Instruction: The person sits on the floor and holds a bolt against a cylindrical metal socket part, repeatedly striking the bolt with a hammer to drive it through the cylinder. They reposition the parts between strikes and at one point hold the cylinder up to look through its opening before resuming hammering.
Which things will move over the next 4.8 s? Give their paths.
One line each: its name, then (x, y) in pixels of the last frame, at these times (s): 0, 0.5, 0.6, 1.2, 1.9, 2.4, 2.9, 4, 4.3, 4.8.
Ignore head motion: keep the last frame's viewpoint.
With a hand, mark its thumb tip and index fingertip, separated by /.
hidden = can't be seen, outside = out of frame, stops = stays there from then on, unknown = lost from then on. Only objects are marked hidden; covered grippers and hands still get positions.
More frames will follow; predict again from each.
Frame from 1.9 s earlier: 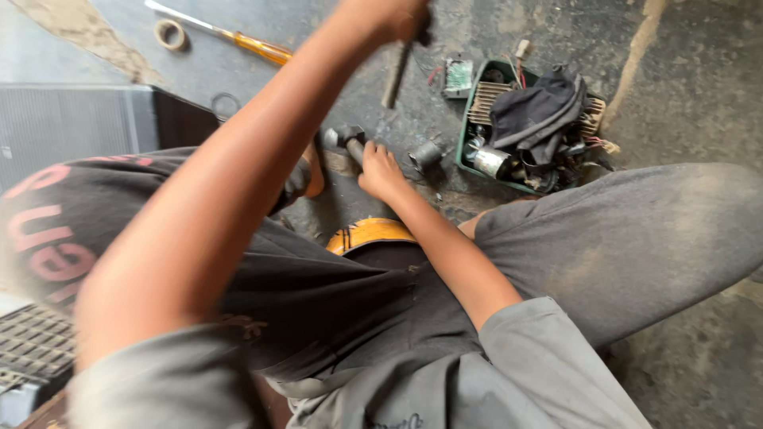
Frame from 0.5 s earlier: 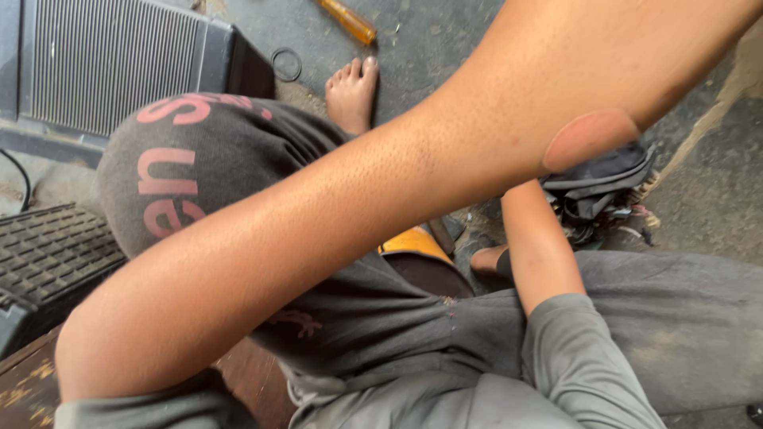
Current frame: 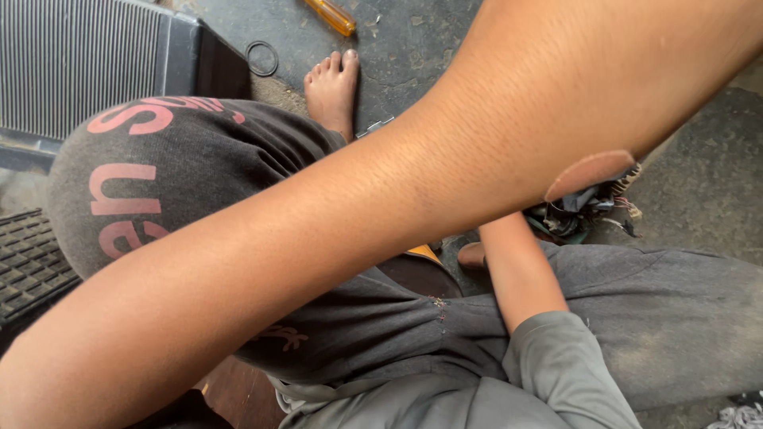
long steel bolt: hidden (662, 13) (606, 4) (429, 53) (447, 67) (444, 74) (438, 76) (426, 84) (396, 100) (412, 111)
hammer: hidden hidden hidden (546, 119) (482, 160) (473, 163) (510, 83) (455, 122) (477, 104) (465, 140)
right hand: (460, 136)/(467, 129) (401, 169)/(409, 165) (408, 163)/(415, 160) (572, 60)/(551, 72) (474, 141)/(482, 137) (453, 139)/(461, 143) (488, 102)/(509, 85) (435, 132)/(464, 121) (450, 103)/(480, 105) (442, 126)/(463, 136)

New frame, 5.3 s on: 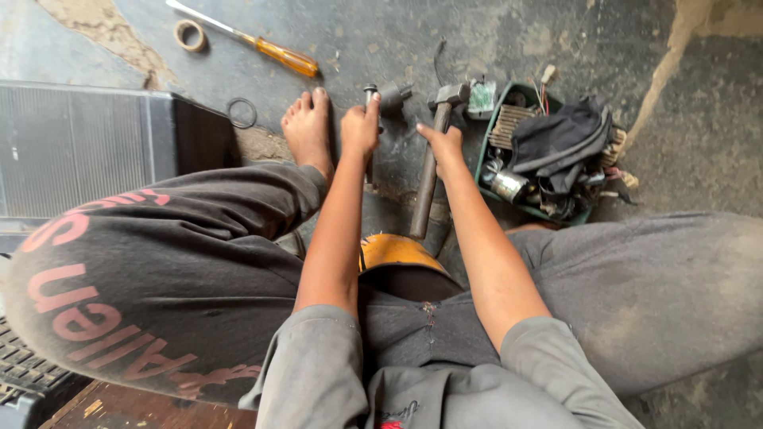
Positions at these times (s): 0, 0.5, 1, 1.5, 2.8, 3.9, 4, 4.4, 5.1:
long steel bolt: (371, 129) (364, 87) (386, 111) (388, 57) (404, 104) (382, 272) (386, 265) (401, 266) (459, 227)
hammer: (434, 155) (459, 150) (482, 194) (460, 194) (463, 193) (368, 203) stops
cylindrical metal socket: (392, 100) (392, 100) (392, 100) (392, 100) (392, 100) hidden hidden (431, 117) (432, 117)
left hand: (377, 93)/(373, 118) (387, 74)/(373, 74) (395, 85)/(386, 92) (402, 53)/(394, 57) (418, 72)/(405, 89) (445, 318)/(432, 302) (448, 312)/(437, 295) (438, 288)/(429, 283) (435, 237)/(425, 225)
right hand: (416, 119)/(431, 123) (415, 147)/(423, 152) (423, 168)/(428, 172) (430, 168)/(435, 173) (431, 170)/(438, 178) (431, 114)/(420, 76) (437, 118)/(430, 92) (427, 130)/(445, 102) (431, 136)/(442, 82)

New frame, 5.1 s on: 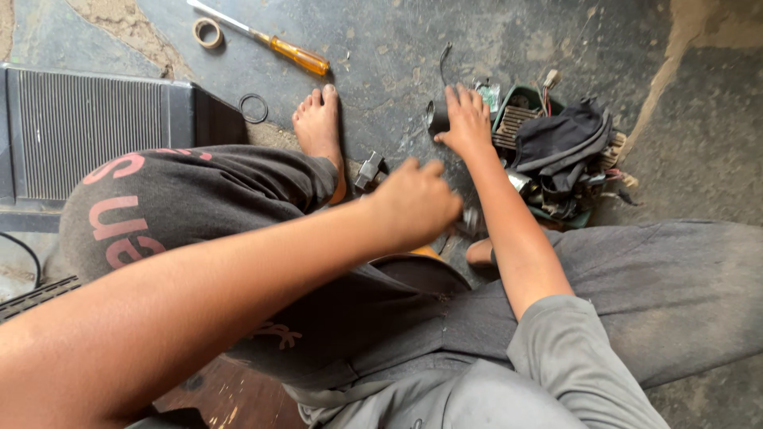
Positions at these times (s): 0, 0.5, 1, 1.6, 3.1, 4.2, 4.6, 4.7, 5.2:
long steel bolt: (465, 220) (419, 83) (418, 112) (398, 103) (409, 86) (412, 87) (409, 88) (405, 93) (407, 108)
hammer: (373, 174) (395, 185) (375, 174) (415, 202) (473, 198) (463, 113) (450, 94) (465, 96) (467, 137)
left hand: (440, 230)/(431, 218) (433, 91)/(423, 85) (430, 113)/(422, 105) (410, 104)/(400, 104) (420, 91)/(419, 82) (421, 89)/(419, 78) (419, 92)/(415, 80) (417, 88)/(411, 77) (418, 88)/(403, 88)
right hand: (436, 137)/(448, 86) (372, 195)/(384, 170) (369, 194)/(375, 180) (428, 141)/(430, 105) (432, 189)/(437, 178) (442, 122)/(459, 114) (440, 118)/(456, 105) (451, 110)/(472, 100) (443, 146)/(456, 143)

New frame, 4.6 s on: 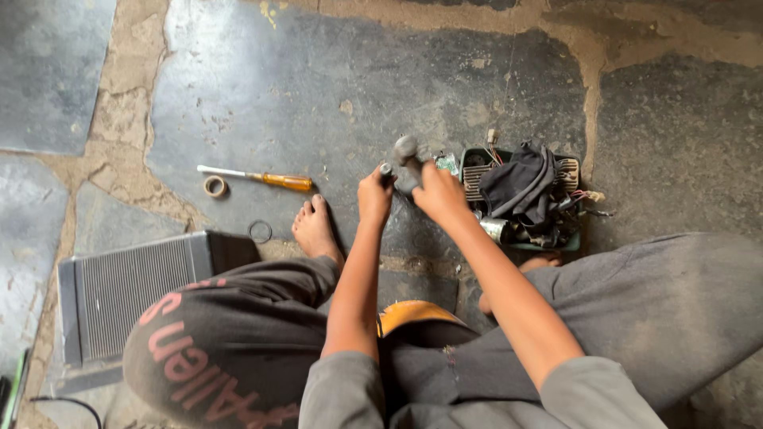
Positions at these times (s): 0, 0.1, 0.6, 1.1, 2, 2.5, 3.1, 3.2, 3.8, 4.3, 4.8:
long steel bolt: (386, 174) (384, 178) (390, 189) (401, 165) (380, 180) (378, 191) (386, 182) (388, 181) (405, 186) (402, 178) (401, 180)
hammer: (416, 170) (428, 168) (442, 199) (442, 270) (424, 266) (424, 266) (424, 266) (424, 266) (424, 266) (485, 270) (461, 233)
cylindrical metal socket: (405, 186) (405, 186) (405, 186) (405, 186) (418, 194) (425, 199) (409, 196) (409, 199) (404, 193) (423, 202) (423, 202)
left hand: (396, 174)/(389, 166) (392, 172)/(386, 165) (393, 171)/(382, 175) (406, 136)/(400, 144) (378, 148)/(375, 163) (382, 174)/(373, 180) (396, 175)/(384, 179) (398, 172)/(387, 174) (415, 184)/(407, 185) (416, 179)/(408, 177) (413, 180)/(409, 174)
right hand: (419, 189)/(429, 175) (426, 180)/(440, 168) (430, 211)/(441, 205) (395, 262)/(409, 247) (424, 220)/(428, 190) (432, 214)/(432, 183) (415, 214)/(419, 179) (417, 216)/(419, 179) (423, 211)/(426, 180) (449, 284)/(460, 271) (437, 212)/(448, 203)

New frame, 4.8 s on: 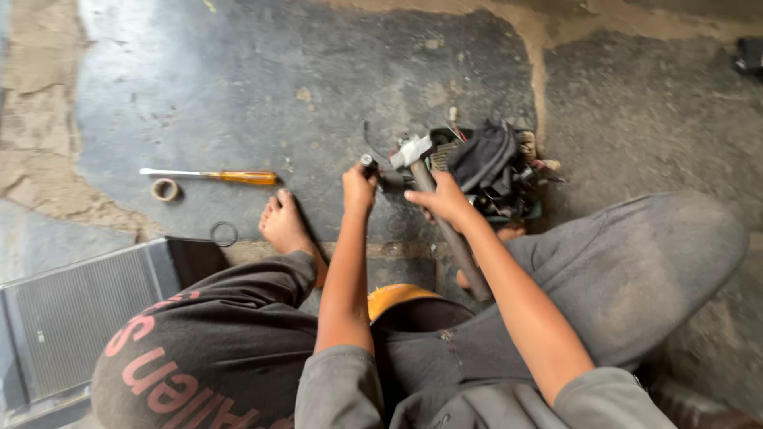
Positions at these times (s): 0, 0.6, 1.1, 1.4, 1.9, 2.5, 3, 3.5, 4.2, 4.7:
long steel bolt: (368, 166) (372, 175) (378, 165) (387, 167) (393, 170) (389, 166) (397, 168) (380, 165) (398, 167) (382, 157)
hammer: (439, 209) (401, 170) (426, 176) (434, 178) (426, 152) (447, 180) (437, 158) (448, 175) (422, 155) (443, 166)
left hand: (380, 165)/(376, 159) (384, 174)/(380, 170) (392, 166)/(384, 165) (397, 170)/(391, 162) (401, 174)/(396, 162) (397, 167)/(393, 158) (405, 172)/(399, 164) (389, 168)/(385, 161) (405, 173)/(401, 162) (394, 159)/(390, 155)
right hand: (409, 193)/(418, 184) (400, 182)/(407, 160) (419, 191)/(431, 180) (421, 187)/(427, 181) (420, 182)/(431, 162) (432, 178)/(437, 169) (432, 171)/(441, 149) (429, 164)/(437, 158) (420, 177)/(428, 156) (429, 173)/(437, 164)

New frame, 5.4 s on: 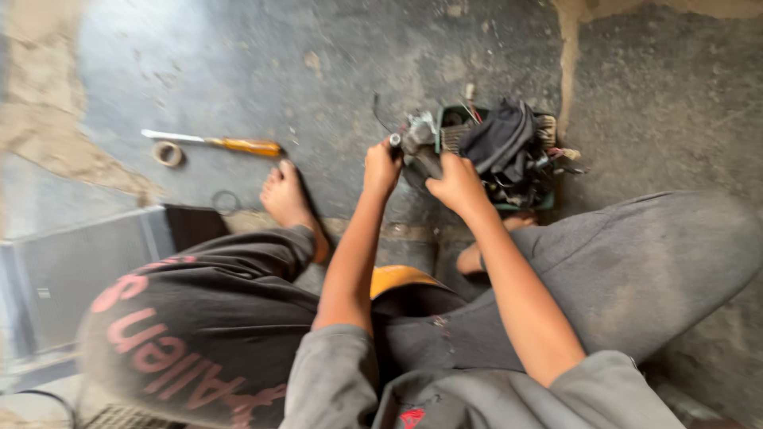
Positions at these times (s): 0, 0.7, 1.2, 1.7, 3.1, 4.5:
long steel bolt: (395, 145) (365, 133) (281, 98) (215, 49) (248, 200) (259, 106)
hammer: (429, 162) (400, 248) (387, 255) stops
cylindrical metal socket: (414, 175) (414, 175) (367, 168) (402, 210) (391, 168) (386, 170)
right hand: (427, 175)/(439, 165) (358, 237)/(374, 221) (370, 192)/(370, 154) (410, 240)/(381, 136) (406, 170)/(395, 152) (400, 179)/(400, 136)

